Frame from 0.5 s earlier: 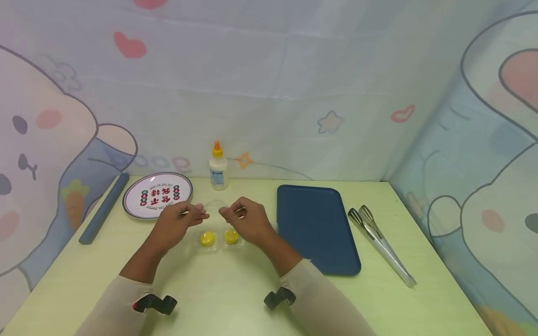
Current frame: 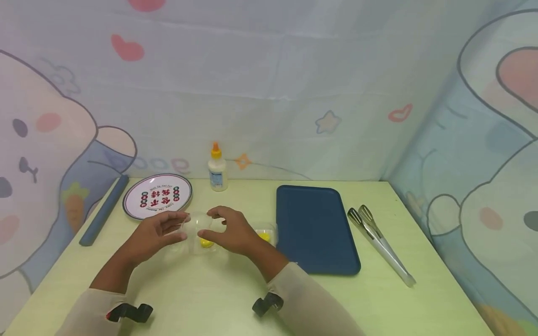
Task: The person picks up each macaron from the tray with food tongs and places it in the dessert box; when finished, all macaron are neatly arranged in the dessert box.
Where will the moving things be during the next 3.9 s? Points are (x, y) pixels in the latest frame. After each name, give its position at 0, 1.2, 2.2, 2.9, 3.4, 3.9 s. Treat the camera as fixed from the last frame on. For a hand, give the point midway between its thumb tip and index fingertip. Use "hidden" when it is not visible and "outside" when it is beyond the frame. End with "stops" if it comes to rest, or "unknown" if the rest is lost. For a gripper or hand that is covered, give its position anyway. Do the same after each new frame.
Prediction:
clear plastic dessert box lid: (198, 226) (170, 233) (170, 235) (171, 234) (174, 235) (178, 236)
left hand: (192, 222) (171, 228) (170, 232) (170, 230) (171, 232) (174, 233)
right hand: (206, 220) (182, 230) (180, 233) (182, 233) (185, 233) (188, 233)

